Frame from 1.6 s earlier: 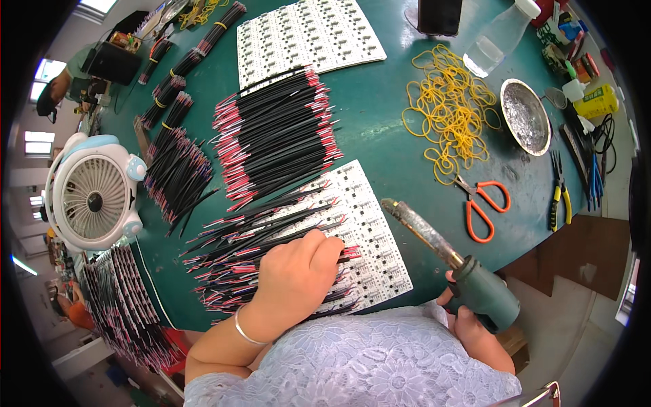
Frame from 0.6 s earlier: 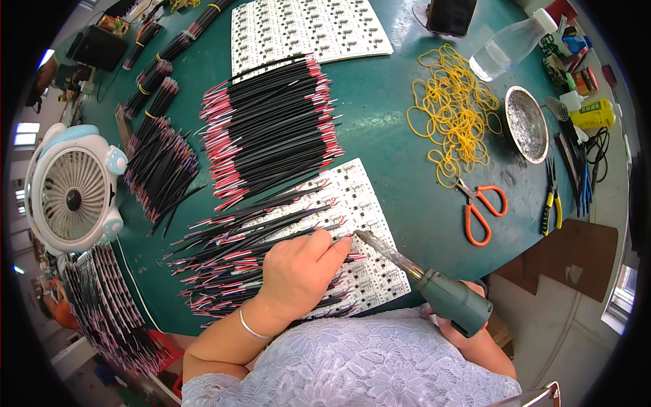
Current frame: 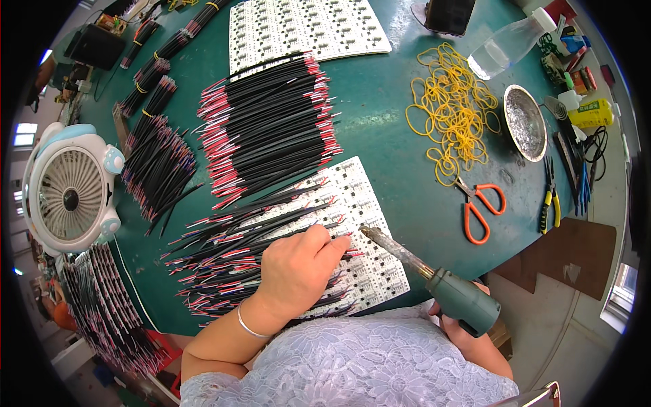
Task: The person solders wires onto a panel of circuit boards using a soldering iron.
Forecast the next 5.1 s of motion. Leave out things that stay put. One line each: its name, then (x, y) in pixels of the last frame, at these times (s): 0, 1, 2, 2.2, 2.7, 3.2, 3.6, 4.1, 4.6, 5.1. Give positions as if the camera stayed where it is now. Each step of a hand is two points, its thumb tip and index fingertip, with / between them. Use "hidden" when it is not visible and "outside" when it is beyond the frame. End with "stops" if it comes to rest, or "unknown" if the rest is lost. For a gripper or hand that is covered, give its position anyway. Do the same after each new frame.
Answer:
green soldering gun: (448, 289) (446, 291) (476, 282) (480, 282) (451, 288) (438, 285) (498, 272) (565, 236) (444, 305) (439, 306)
small bunch of black wires with red and white tips: (305, 254) (305, 250) (303, 250) (295, 275) (304, 265) (302, 254) (308, 249) (302, 275) (304, 268) (305, 269)
left hand: (329, 253)/(345, 242) (321, 251)/(342, 241) (325, 251)/(342, 242) (314, 268)/(330, 255) (330, 263)/(346, 249) (331, 257)/(346, 244) (340, 257)/(353, 247) (331, 275)/(350, 256) (334, 269)/(346, 260) (340, 271)/(353, 259)
right hand: (434, 313)/(436, 291) (436, 312)/(433, 299) (458, 316)/(445, 284) (476, 310)/(455, 280) (441, 315)/(439, 292) (429, 311)/(436, 287) (483, 294)/(487, 262) (543, 246)/(539, 245) (433, 316)/(430, 297) (425, 316)/(424, 309)

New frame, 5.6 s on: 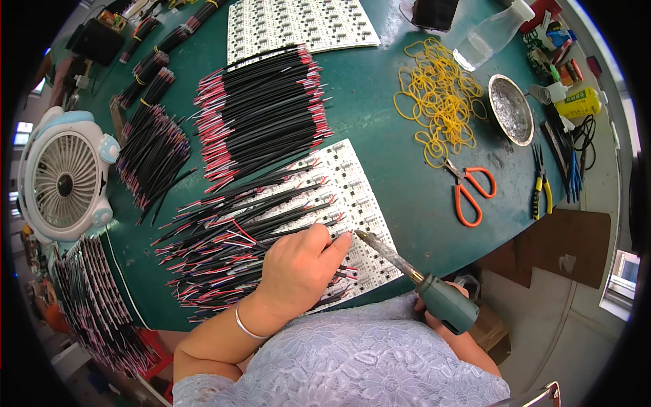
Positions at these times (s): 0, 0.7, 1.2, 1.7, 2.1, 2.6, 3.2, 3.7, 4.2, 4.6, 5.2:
green soldering gun: (434, 292) (439, 293) (433, 292) (430, 293) (435, 296) (431, 296) (476, 276) (452, 296) (439, 297) (435, 299) (440, 302)
small bunch of black wires with red and white tips: (296, 253) (296, 252) (296, 253) (295, 252) (294, 252) (295, 252) (295, 250) (299, 278) (309, 273) stops
left hand: (332, 255)/(348, 240) (328, 255)/(348, 239) (329, 254)/(347, 241) (330, 253)/(346, 242) (330, 257)/(344, 242) (330, 254)/(347, 243) (328, 263)/(343, 248) (326, 281)/(348, 263) (338, 270)/(353, 259) stops
right hand: (422, 299)/(420, 297) (418, 299)/(420, 294) (420, 305)/(418, 297) (417, 308)/(417, 302) (423, 305)/(421, 294) (419, 305)/(417, 304) (463, 308)/(449, 271) (439, 315)/(434, 298) (427, 316)/(426, 302) (425, 313)/(423, 307) (425, 318)/(425, 302)

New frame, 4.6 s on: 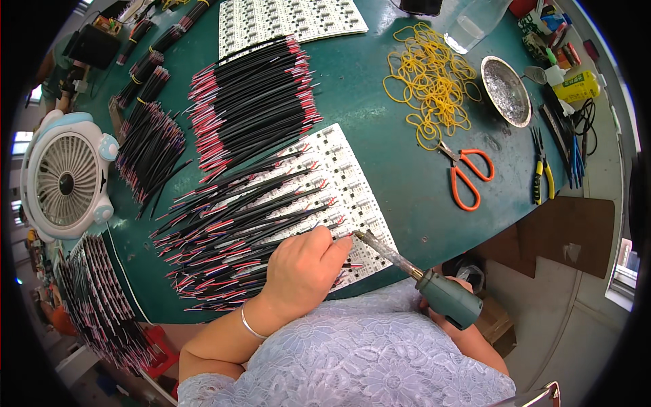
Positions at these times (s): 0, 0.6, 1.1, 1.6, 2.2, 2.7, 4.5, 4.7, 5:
green soldering gun: (435, 287) (440, 291) (434, 290) (443, 293) (434, 294) (454, 295) (439, 300) stops
left hand: (333, 257)/(349, 243) (334, 258)/(349, 242) (332, 258)/(348, 244) (333, 256)/(349, 244) (334, 254)/(348, 245) (333, 255)/(345, 247) (343, 267)/(354, 257) stops
right hand: (425, 302)/(423, 296) (425, 307)/(425, 291) (425, 309)/(422, 299) (429, 306)/(424, 297) (426, 308)/(424, 301) (437, 311)/(434, 298) (427, 316)/(428, 304) (426, 320)/(425, 304) (431, 317)/(429, 304)

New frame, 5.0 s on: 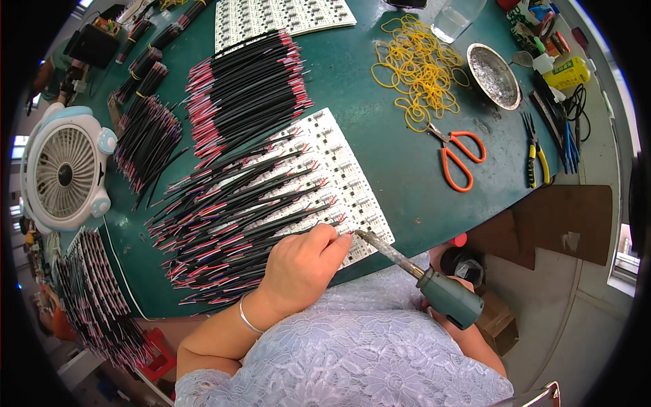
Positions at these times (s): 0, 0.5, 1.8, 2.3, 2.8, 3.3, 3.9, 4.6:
green soldering gun: (435, 286) (435, 285) (438, 287) (445, 287) (438, 286) (477, 264) (464, 259) (462, 289)
single black wire with red and white tips: hidden hidden hidden hidden hidden hidden (253, 101) (297, 261)
left hand: (337, 251)/(347, 240) (337, 251)/(347, 241) (334, 248)/(346, 242) (336, 248)/(347, 241) (334, 251)/(348, 243) (334, 253)/(346, 244) (274, 106)/(273, 102) (326, 266)/(350, 258)
right hand: (429, 305)/(427, 292) (431, 303)/(428, 291) (424, 306)/(423, 295) (428, 304)/(427, 298) (424, 308)/(423, 299) (462, 294)/(452, 262) (453, 286)/(448, 256) (449, 308)/(443, 293)

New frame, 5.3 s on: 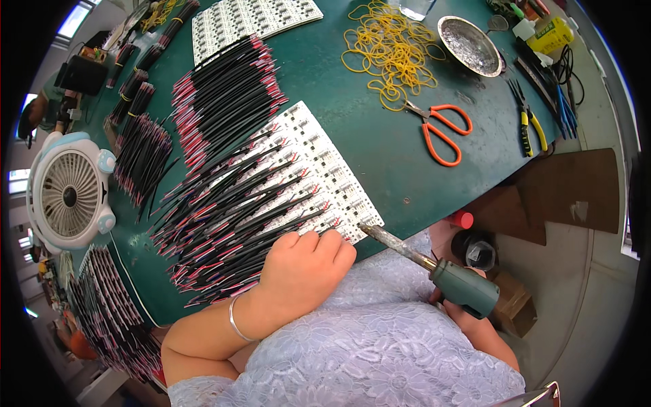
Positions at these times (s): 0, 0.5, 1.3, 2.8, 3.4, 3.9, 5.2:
green soldering gun: (449, 278) (443, 278) (447, 280) (459, 274) (424, 162) (434, 151) (494, 188)
small bunch of black wires with red and blue tips: hidden hidden hidden hidden hidden (143, 180) (117, 221)
left hand: (335, 257)/(340, 249) (340, 254)/(341, 245) (335, 253)/(345, 247) (338, 250)/(343, 244) (283, 222)/(270, 187) (166, 186)/(156, 171) (105, 212)/(102, 202)
right hand: (437, 296)/(434, 291) (431, 299)/(431, 290) (433, 299)/(433, 292) (447, 301)/(443, 282) (423, 191)/(409, 157) (437, 179)/(424, 151) (492, 212)/(480, 186)

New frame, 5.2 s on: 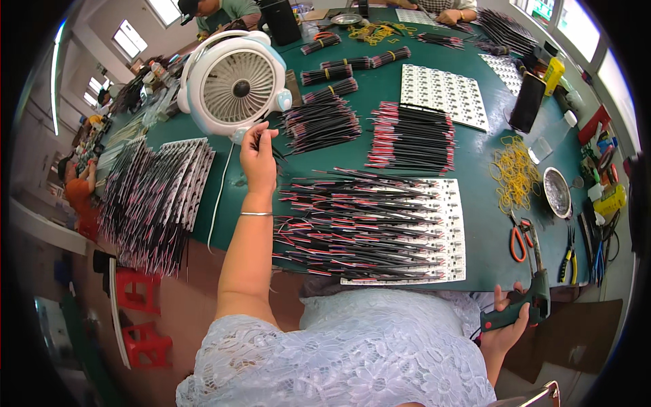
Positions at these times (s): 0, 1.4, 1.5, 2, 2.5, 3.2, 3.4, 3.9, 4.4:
green soldering gun: (533, 289) (494, 245) (491, 247) (482, 251) (495, 249) (481, 252) (484, 253) (481, 248) (512, 246)
small bunch of black wires with red and blue tips: (267, 146) (407, 191) (406, 191) (407, 192) (407, 191) (406, 188) (405, 188) (406, 186) (421, 169)
left hand: (265, 130)/(265, 122) (415, 197)/(430, 190) (415, 198)/(431, 190) (414, 199)/(431, 191) (418, 196)/(431, 190) (423, 198)/(432, 191) (422, 198)/(431, 192) (423, 198)/(432, 191) (434, 183)/(449, 162)
right hand: (526, 303)/(524, 286) (482, 259)/(478, 250) (478, 262)/(477, 253) (477, 264)/(477, 250) (479, 265)/(481, 254) (477, 266)/(477, 254) (477, 264)/(477, 254) (476, 262)/(476, 246) (503, 255)/(494, 250)

